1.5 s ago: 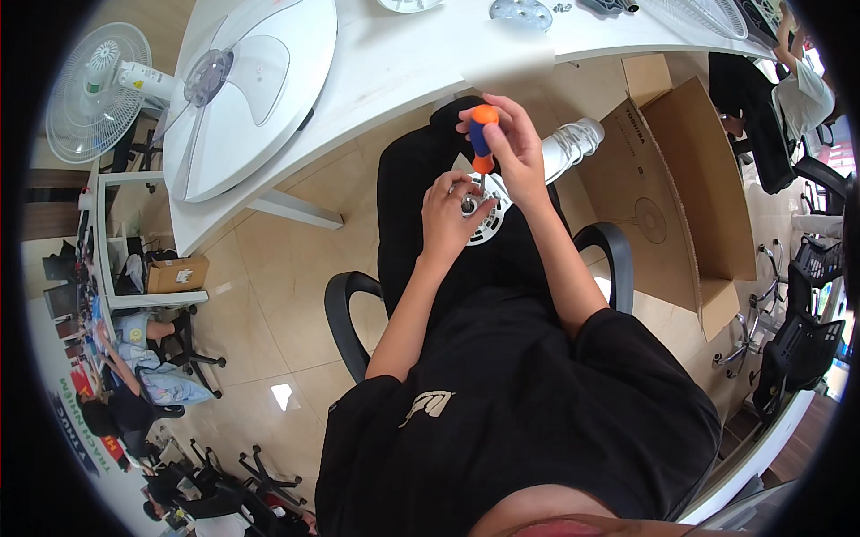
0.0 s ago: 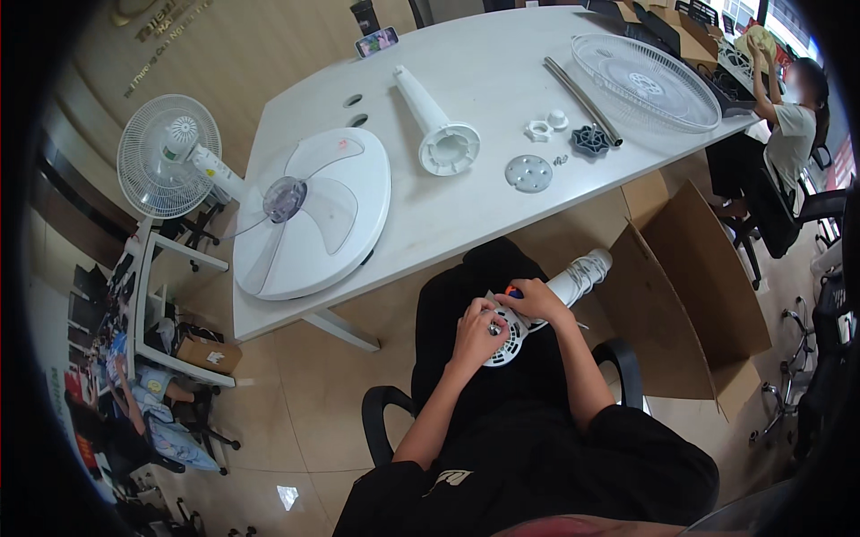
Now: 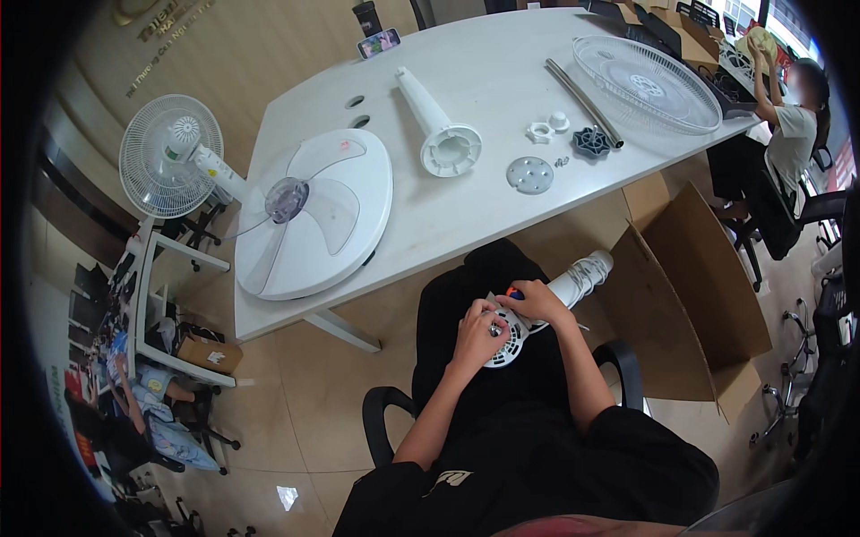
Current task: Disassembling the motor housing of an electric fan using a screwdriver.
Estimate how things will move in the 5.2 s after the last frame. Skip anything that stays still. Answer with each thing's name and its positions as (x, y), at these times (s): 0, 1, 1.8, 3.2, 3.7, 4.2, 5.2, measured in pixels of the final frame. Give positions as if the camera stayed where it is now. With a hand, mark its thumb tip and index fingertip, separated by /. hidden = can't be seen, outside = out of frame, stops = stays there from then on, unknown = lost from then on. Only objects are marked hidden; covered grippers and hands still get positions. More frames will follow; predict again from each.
left hand: (505, 330)/(500, 327) (505, 329)/(504, 326) (505, 330)/(505, 325) (504, 325)/(500, 315) (504, 328)/(502, 310) (502, 328)/(501, 313) (518, 225)/(514, 212)

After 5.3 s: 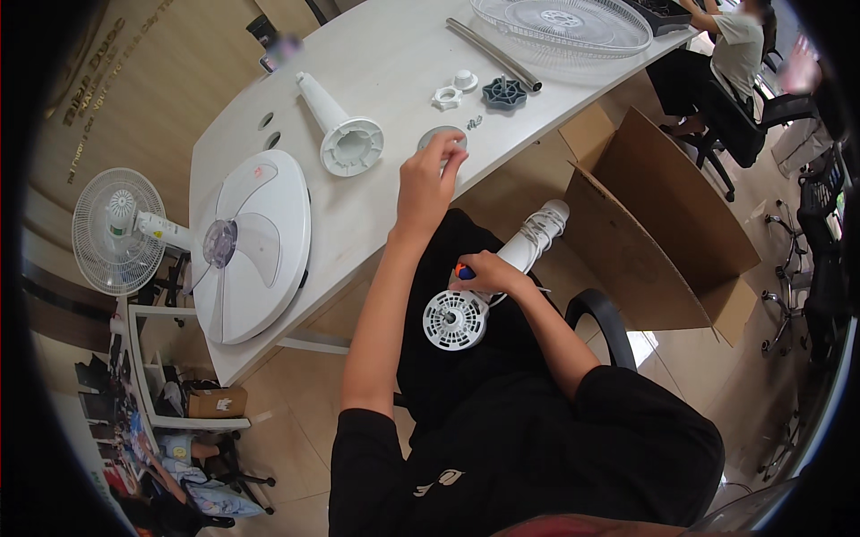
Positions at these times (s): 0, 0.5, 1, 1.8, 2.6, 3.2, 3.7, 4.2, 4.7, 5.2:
orange and blue screwdriver: (464, 271) (466, 274) (470, 266) (454, 286) (434, 297) (433, 297) (431, 295) (423, 297) stops
small metal screw: (457, 145) (472, 121) hidden hidden hidden hidden hidden hidden hidden hidden
left hand: (464, 154)/(459, 138) (467, 126)/(468, 112) (445, 323)/(414, 298) (487, 342)/(438, 303) stops
right hand: (450, 291)/(462, 273) (452, 291)/(463, 274) (460, 289)/(467, 262) (445, 261)/(448, 258) (414, 304)/(420, 292) (410, 307)/(419, 292) (410, 303)/(420, 290) (395, 317)/(415, 279) (407, 307)/(406, 282) (416, 308)/(406, 288)

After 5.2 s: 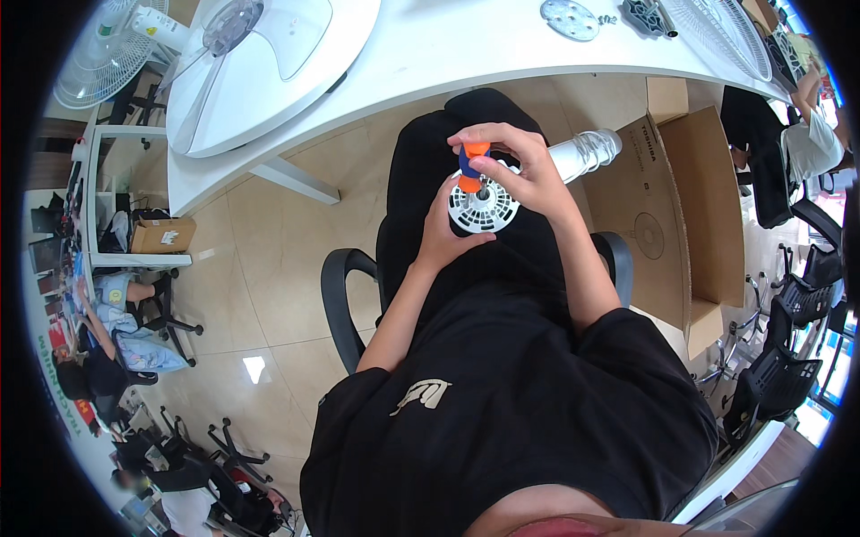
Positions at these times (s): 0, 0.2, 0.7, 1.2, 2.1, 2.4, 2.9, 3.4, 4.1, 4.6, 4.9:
orange and blue screwdriver: (470, 164) (476, 160) (468, 161) (467, 155) (469, 153) (468, 146) (464, 155) (470, 162) (475, 158) (468, 159) (459, 159)
left hand: (495, 237)/(461, 176) (493, 237)/(460, 176) (492, 236)/(459, 175) (493, 237)/(460, 175) (480, 220)/(465, 189) (478, 219)/(464, 191) (457, 205)/(462, 198) (461, 201)/(461, 190) (464, 199)/(465, 190) (468, 200)/(461, 176) (469, 198)/(464, 179)
right hand: (464, 169)/(462, 141) (460, 171)/(463, 137) (454, 165)/(452, 137) (458, 152)/(457, 124) (462, 155)/(456, 126) (456, 157)/(457, 125) (466, 151)/(457, 128) (449, 181)/(455, 140) (452, 180)/(464, 141) (443, 177)/(447, 135) (449, 176)/(446, 131)

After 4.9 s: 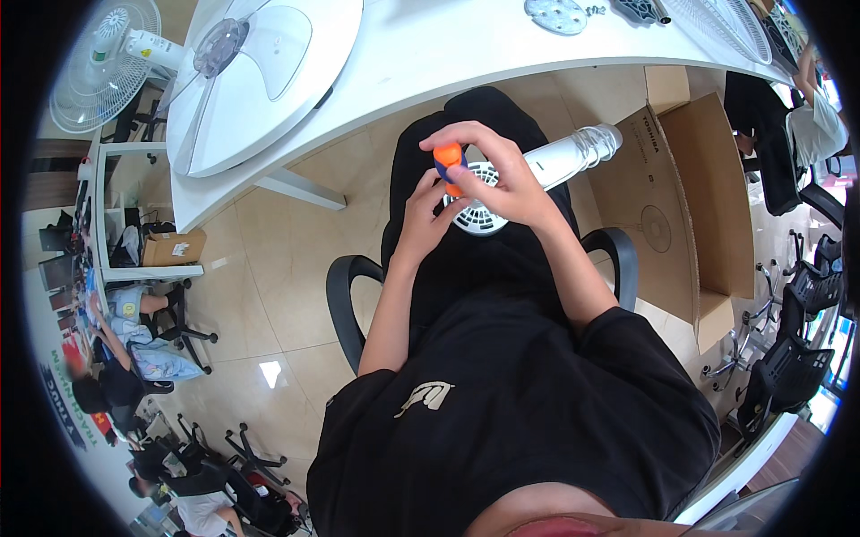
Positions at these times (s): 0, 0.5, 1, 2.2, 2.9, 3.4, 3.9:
orange and blue screwdriver: (450, 164) (466, 155) (465, 158) (516, 132) (508, 154) stops
white fan motor housing with neck: (485, 213) (489, 212) (485, 215) (495, 197) stops
left hand: (468, 200)/(462, 181) (469, 204)/(463, 180) (469, 202)/(463, 178) (467, 209)/(465, 203) (465, 208)/(455, 202) stops
right hand: (441, 181)/(436, 137) (446, 167)/(452, 137) (440, 173)/(437, 138) (486, 131)/(488, 109) (490, 171)/(500, 152) stops

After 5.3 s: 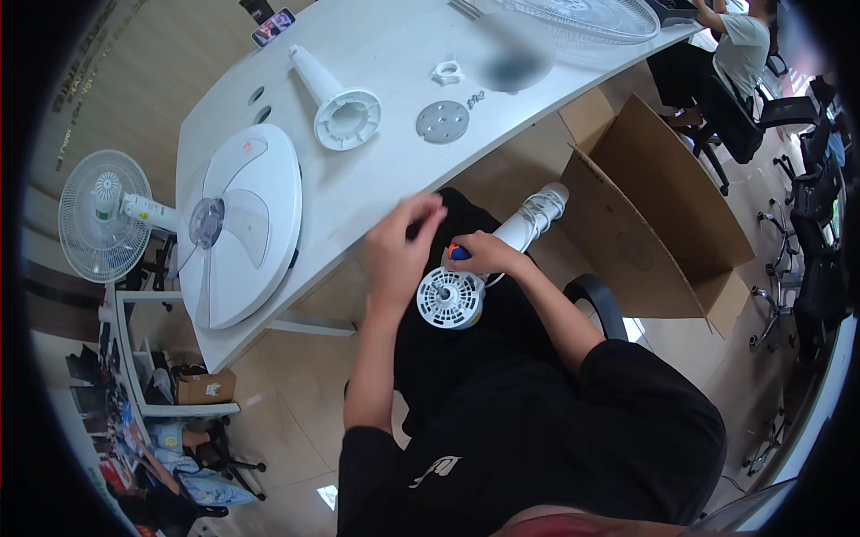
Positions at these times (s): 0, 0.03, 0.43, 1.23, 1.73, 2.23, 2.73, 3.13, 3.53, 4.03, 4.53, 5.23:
orange and blue screwdriver: (458, 252) (458, 252) (458, 253) (464, 246) (497, 227) (472, 260) (468, 259) (467, 258) (458, 267) (459, 276) (443, 286) (454, 282)
left hand: (438, 217)/(433, 206) (442, 193)/(436, 181) (456, 97)/(459, 85) (423, 277)/(420, 263) (475, 316)/(444, 277) unknown
right hand: (446, 270)/(457, 254) (446, 271)/(456, 254) (447, 270)/(455, 254) (451, 269)/(460, 244) (473, 204)/(470, 205) (454, 249)/(465, 246) (445, 257)/(459, 252) (443, 257)/(458, 251) (441, 276)/(443, 255) (443, 285)/(452, 260) (445, 303)/(432, 288) (445, 288)/(443, 273)

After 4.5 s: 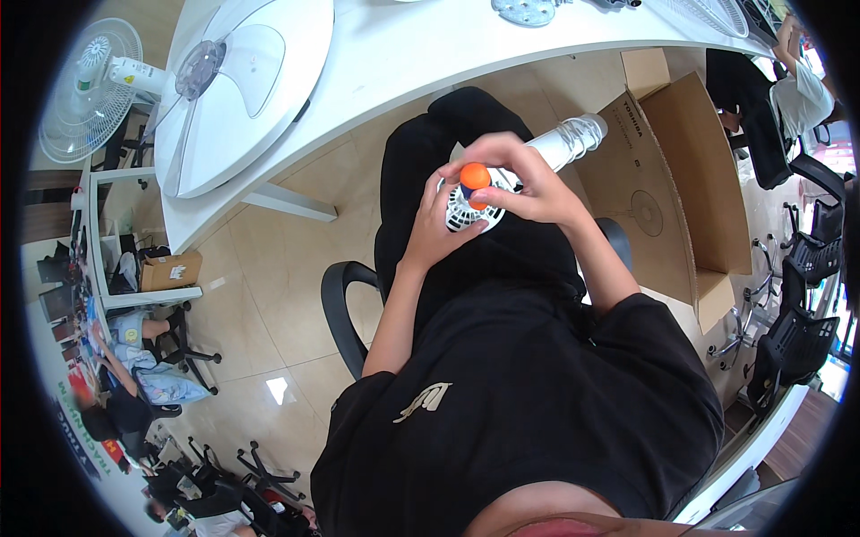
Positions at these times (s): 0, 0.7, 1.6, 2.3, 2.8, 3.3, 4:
orange and blue screwdriver: (476, 183) (486, 181) (482, 170) (478, 174) (486, 178) (489, 191) (498, 186)
right hand: (474, 202)/(463, 181) (473, 186)/(476, 168) (478, 169)/(473, 152) (473, 183)/(471, 150) (472, 192)/(479, 163) (479, 205)/(481, 178) (489, 196)/(489, 170)

